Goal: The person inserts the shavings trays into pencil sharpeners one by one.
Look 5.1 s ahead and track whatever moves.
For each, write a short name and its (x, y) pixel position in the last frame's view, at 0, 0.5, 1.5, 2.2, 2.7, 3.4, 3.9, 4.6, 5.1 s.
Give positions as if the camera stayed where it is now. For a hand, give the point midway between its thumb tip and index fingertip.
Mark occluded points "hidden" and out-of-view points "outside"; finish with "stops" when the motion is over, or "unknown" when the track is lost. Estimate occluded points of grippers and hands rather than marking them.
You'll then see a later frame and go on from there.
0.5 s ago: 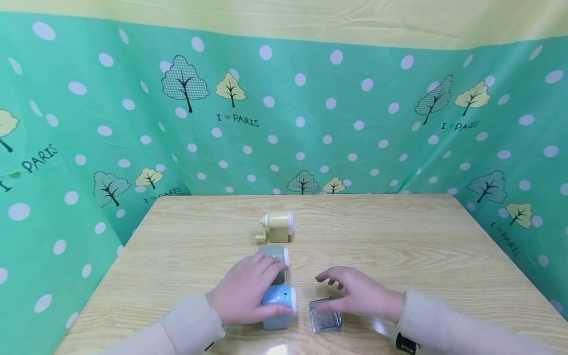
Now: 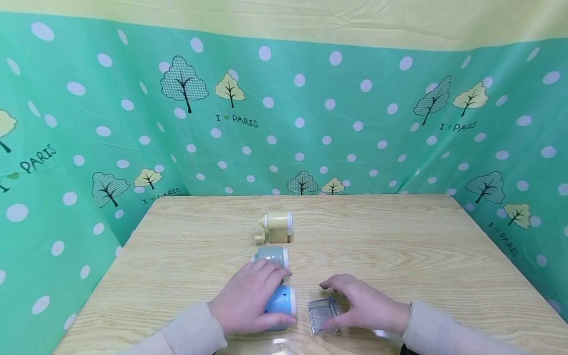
clear plastic shavings tray: (324, 316) (324, 314) (323, 314) (322, 313) (311, 310) (306, 307) stops
left hand: (290, 298) (292, 306) (290, 313) stops
right hand: (318, 308) (322, 316) (323, 318) (321, 318) (310, 315) (302, 313) (298, 314) (294, 315) (293, 316)

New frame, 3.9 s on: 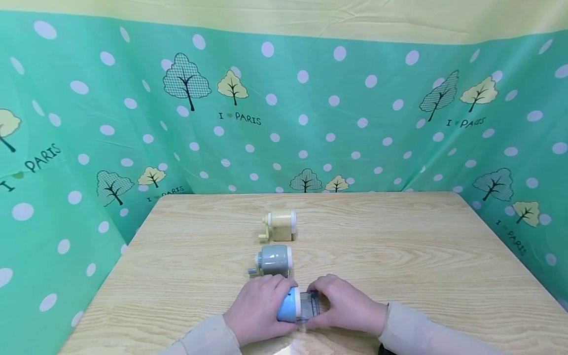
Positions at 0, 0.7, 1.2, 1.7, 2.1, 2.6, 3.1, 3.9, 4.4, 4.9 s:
right hand: (302, 313) (299, 314) (297, 315) (296, 315) (294, 315) (291, 315) (295, 315) (294, 314) (291, 316) (290, 318)

